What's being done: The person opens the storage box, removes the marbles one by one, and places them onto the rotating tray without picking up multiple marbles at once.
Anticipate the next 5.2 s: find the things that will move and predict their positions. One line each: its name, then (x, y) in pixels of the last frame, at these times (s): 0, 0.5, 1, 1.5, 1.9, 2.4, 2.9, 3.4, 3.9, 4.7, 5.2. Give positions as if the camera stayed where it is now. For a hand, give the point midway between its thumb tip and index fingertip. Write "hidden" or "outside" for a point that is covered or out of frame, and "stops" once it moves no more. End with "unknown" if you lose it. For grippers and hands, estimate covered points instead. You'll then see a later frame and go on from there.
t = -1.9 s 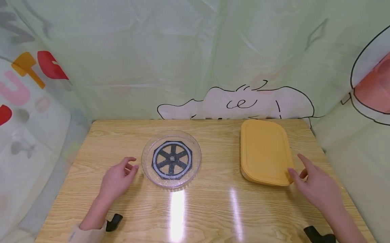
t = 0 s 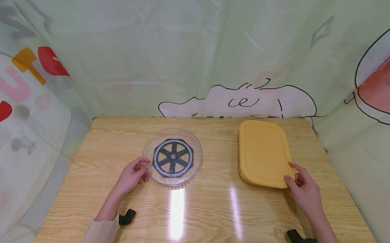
yellow storage box: (264, 157) (260, 158) (253, 158) (246, 157) (241, 157) stops
yellow box lid: (266, 153) (261, 156) (254, 156) (247, 155) (242, 155) stops
right hand: (295, 168) (292, 170) (286, 169) (279, 167) (273, 168) (271, 169) (281, 169) (273, 171) (247, 180) (235, 184) (235, 183)

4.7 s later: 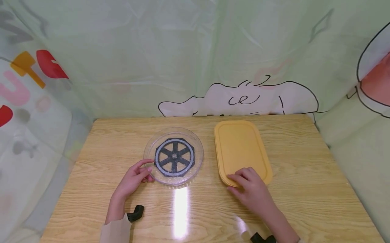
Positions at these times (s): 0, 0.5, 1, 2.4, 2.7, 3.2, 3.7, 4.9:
yellow box lid: (243, 153) (243, 153) (244, 153) (293, 139) (299, 147) (303, 148) (300, 153) (293, 156)
right hand: (236, 183) (237, 182) (238, 182) (338, 150) (345, 155) (355, 161) (347, 168) (335, 173)

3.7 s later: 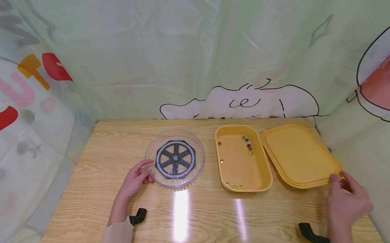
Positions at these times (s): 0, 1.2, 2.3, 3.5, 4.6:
yellow box lid: (301, 156) (293, 159) stops
right hand: (348, 171) (336, 176) (306, 148) (245, 129) (228, 141)

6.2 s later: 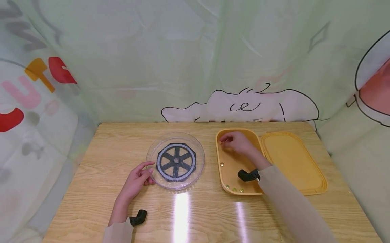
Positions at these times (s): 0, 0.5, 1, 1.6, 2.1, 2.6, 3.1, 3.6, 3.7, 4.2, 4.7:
reddish-brown marble: (222, 142) (226, 140) (224, 140) (214, 143) (204, 147) (195, 152) (187, 157) (183, 156) (182, 155) (179, 155) (179, 156)
right hand: (230, 143) (234, 140) (233, 140) (223, 143) (213, 147) (204, 152) (196, 157) (192, 156) (191, 156) stops

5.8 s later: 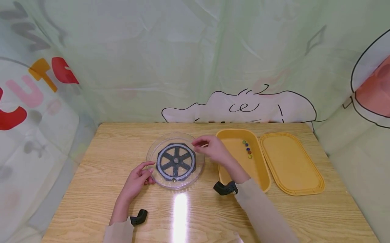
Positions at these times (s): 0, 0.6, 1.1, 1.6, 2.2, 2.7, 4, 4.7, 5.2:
right hand: (202, 147) (221, 143) (228, 146) (228, 150) (229, 160) (230, 165) (231, 163) (233, 159) (231, 158)

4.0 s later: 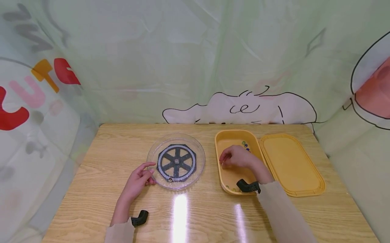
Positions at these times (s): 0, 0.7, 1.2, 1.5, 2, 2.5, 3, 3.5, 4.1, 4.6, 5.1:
clear glass marble: (222, 163) (225, 159) (223, 158) (218, 158) (206, 160) (196, 163) (188, 166) (188, 168) hidden hidden hidden
right hand: (231, 163) (233, 160) (232, 159) (226, 160) (214, 161) (204, 164) (197, 167) (196, 169) (202, 164) (217, 156) (231, 153)

